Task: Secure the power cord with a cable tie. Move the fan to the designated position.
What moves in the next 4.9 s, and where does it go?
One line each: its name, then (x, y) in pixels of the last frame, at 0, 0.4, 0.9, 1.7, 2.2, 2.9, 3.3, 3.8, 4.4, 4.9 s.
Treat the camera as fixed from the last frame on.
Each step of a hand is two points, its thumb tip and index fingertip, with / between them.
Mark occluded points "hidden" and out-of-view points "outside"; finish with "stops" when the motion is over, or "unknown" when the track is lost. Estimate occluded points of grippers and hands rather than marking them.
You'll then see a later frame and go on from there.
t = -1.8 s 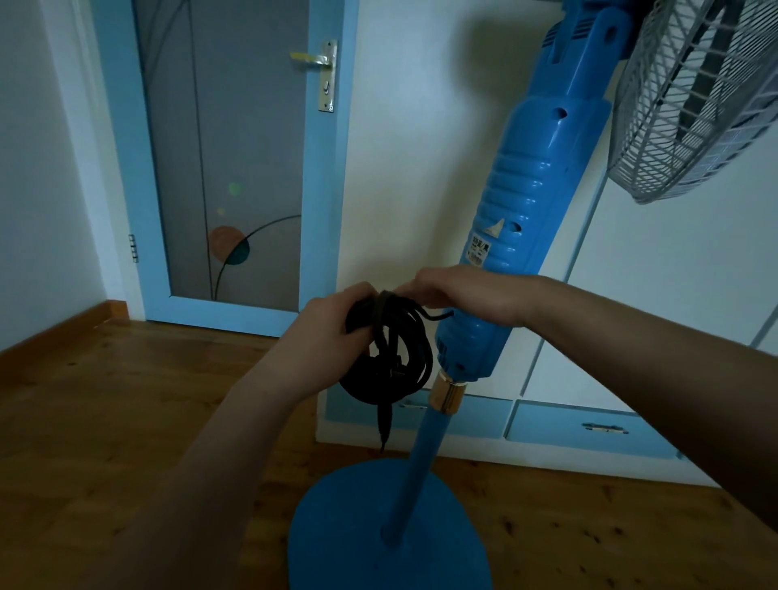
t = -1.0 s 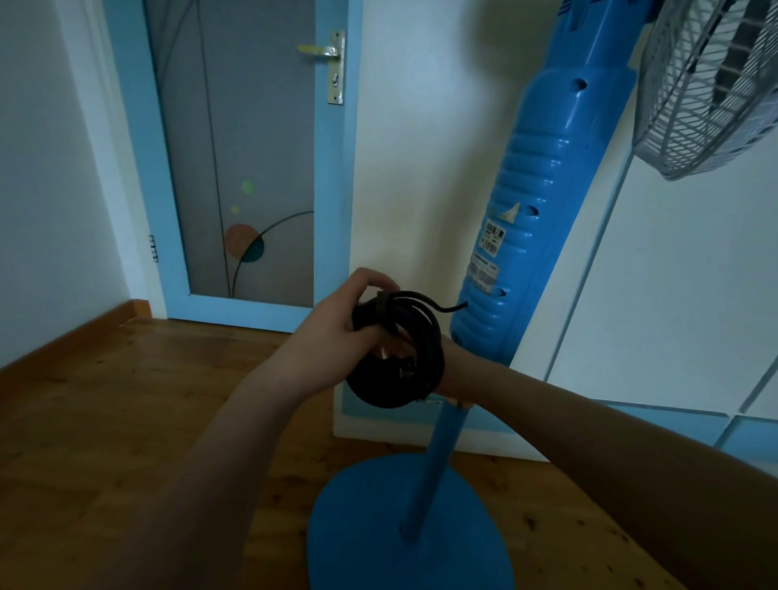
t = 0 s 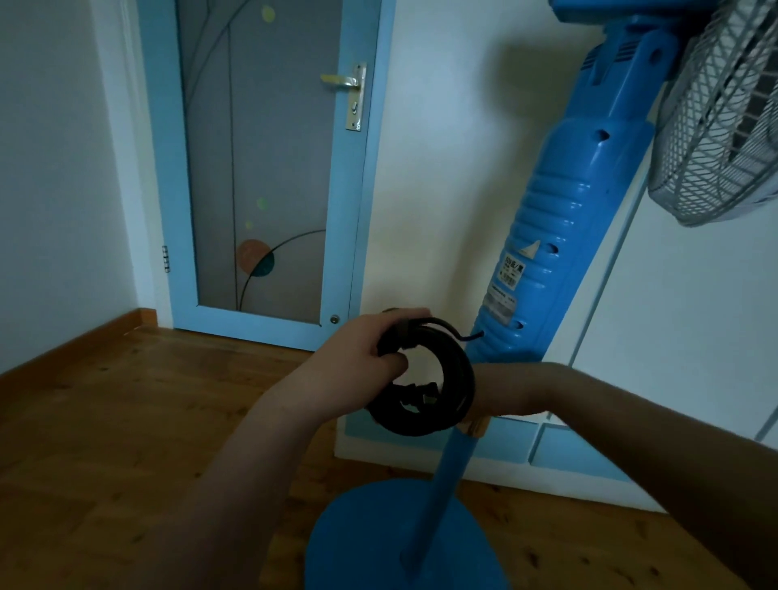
coiled black power cord: (421, 377) (428, 384) (410, 388) (408, 446) (388, 440) (379, 419) (384, 423) (376, 413) (374, 376) (452, 474)
black cable tie strap: (399, 331) (401, 307) (418, 276) (445, 354) (452, 343) (406, 348) (408, 340) (408, 333) (381, 337) (451, 443)
left hand: (394, 353)/(430, 305) (403, 354)/(440, 309) (414, 362)/(446, 317) (435, 357)/(435, 359) (447, 359)/(466, 373) (421, 326)/(410, 347) (425, 330)/(428, 336) (387, 316)/(393, 329) (320, 323)/(329, 339) (403, 370)/(407, 374)
right hand: (448, 418)/(441, 426) (399, 270)/(406, 313) (412, 263)/(413, 269) (436, 318)/(451, 339) (451, 307)/(440, 322) (413, 361)/(422, 368) (409, 348)/(411, 331) (444, 330)/(451, 351) (476, 322)/(481, 354) (461, 369)/(456, 375)

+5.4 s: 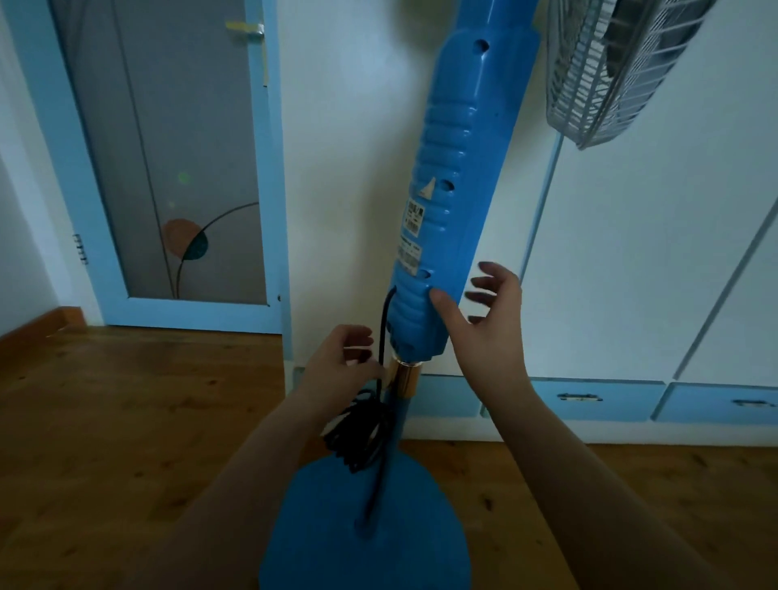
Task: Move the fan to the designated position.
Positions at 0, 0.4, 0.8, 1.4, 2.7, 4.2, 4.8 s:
blue pedestal fan: (442, 202) (442, 198) (449, 174) hidden hidden outside outside
coiled black power cord: (360, 432) (382, 433) (387, 420) outside hidden outside outside
left hand: (384, 367)/(375, 332) (433, 364)/(412, 345) (442, 350)/(424, 337) outside unknown
right hand: (434, 290)/(476, 263) (395, 274)/(447, 237) (402, 235)/(447, 197) unknown

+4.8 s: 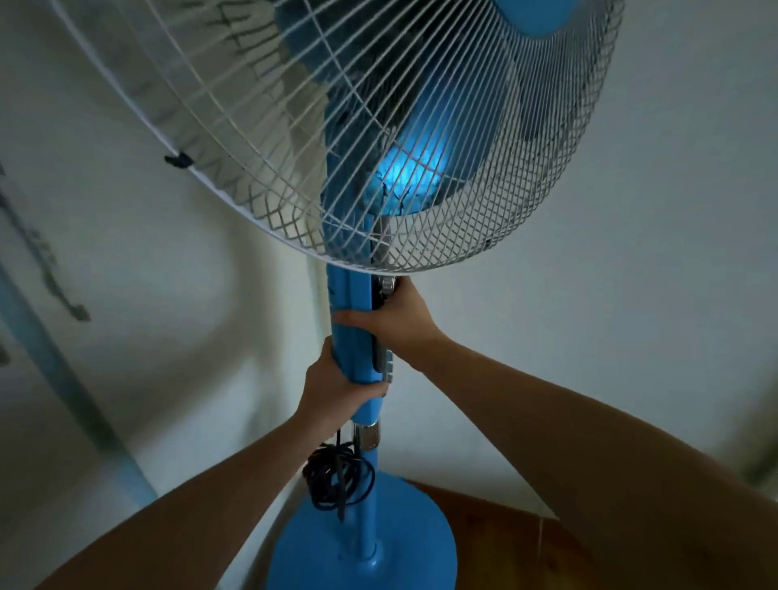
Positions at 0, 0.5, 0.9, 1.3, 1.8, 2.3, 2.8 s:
blue pedestal fan: (356, 277) (375, 406) (374, 413) (373, 402) (368, 395) stops
coiled black power cord: (338, 476) (366, 553) (372, 535) (368, 527) (358, 521) stops
left hand: (387, 389)/(357, 347) (399, 474)/(370, 442) (394, 467)/(370, 441) (394, 461)/(368, 436) (388, 455)/(365, 432) (384, 442)/(366, 423) (375, 451)/(352, 430)
right hand: (332, 317)/(364, 280) (363, 442)/(373, 411) (367, 444)/(375, 419) (368, 432)/(371, 408) (360, 424)/(363, 402) (362, 426)/(370, 413) (365, 433)/(392, 408)

